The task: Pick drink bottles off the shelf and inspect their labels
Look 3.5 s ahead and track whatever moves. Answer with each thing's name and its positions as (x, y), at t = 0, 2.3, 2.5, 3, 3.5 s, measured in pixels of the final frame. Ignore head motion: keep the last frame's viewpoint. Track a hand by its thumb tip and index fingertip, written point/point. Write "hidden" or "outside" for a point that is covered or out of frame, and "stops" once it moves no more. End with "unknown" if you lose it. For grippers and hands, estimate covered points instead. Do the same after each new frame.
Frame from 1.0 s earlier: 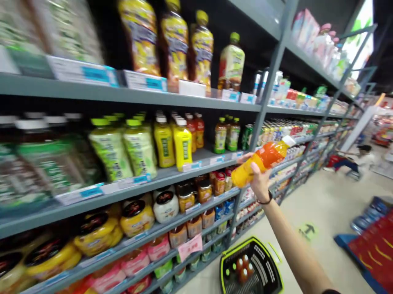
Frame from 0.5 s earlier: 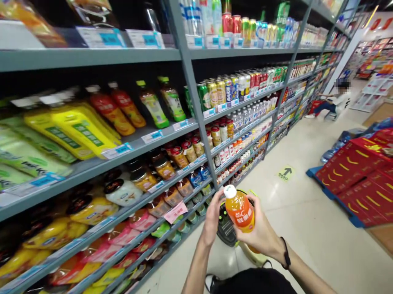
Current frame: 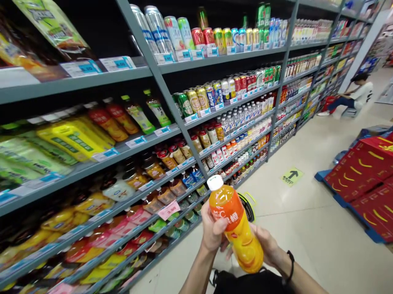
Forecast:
orange juice bottle with white cap: (235, 225) (245, 209) (243, 208) (238, 208) (241, 222)
right hand: (259, 228)/(232, 223) (272, 215)/(249, 200) (269, 217)/(251, 202) (258, 235)/(258, 213) (259, 242)/(255, 218)

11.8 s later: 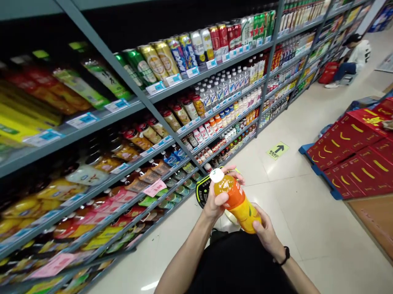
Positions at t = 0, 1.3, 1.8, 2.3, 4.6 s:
orange juice bottle with white cap: (236, 202) (227, 205) (222, 201) (230, 202) (220, 189)
left hand: (227, 197)/(234, 170) (212, 206)/(222, 183) (202, 176)/(206, 177) (218, 185)/(220, 184) (225, 192)/(223, 193)

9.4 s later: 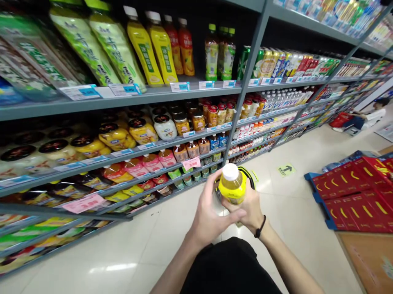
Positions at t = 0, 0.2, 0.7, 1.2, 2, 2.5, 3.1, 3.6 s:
yellow drink bottle with white cap: (232, 188) (245, 195) (292, 234) (317, 249) (324, 244) (326, 244) (325, 247) (321, 254)
left hand: (239, 205)/(220, 172) (262, 207)/(239, 176) (317, 251)/(296, 201) (376, 279)/(346, 232) (318, 222)/(321, 207) (299, 209)/(291, 208) (305, 215)/(296, 213) (315, 234)/(318, 214)
right hand: (222, 196)/(232, 188) (239, 215)/(246, 195) (303, 259)/(282, 229) (315, 269)/(306, 237) (331, 245)/(308, 245) (331, 234)/(340, 282) (326, 236)/(324, 263) (323, 279)/(298, 238)

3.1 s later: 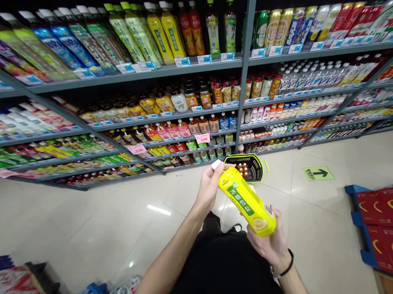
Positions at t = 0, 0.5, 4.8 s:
yellow drink bottle with white cap: (246, 201) (235, 201) hidden
left hand: (225, 161)/(232, 167) (201, 159)/(238, 163) unknown
right hand: (268, 205)/(246, 219) (241, 231)/(245, 201) (202, 123)/(206, 126)

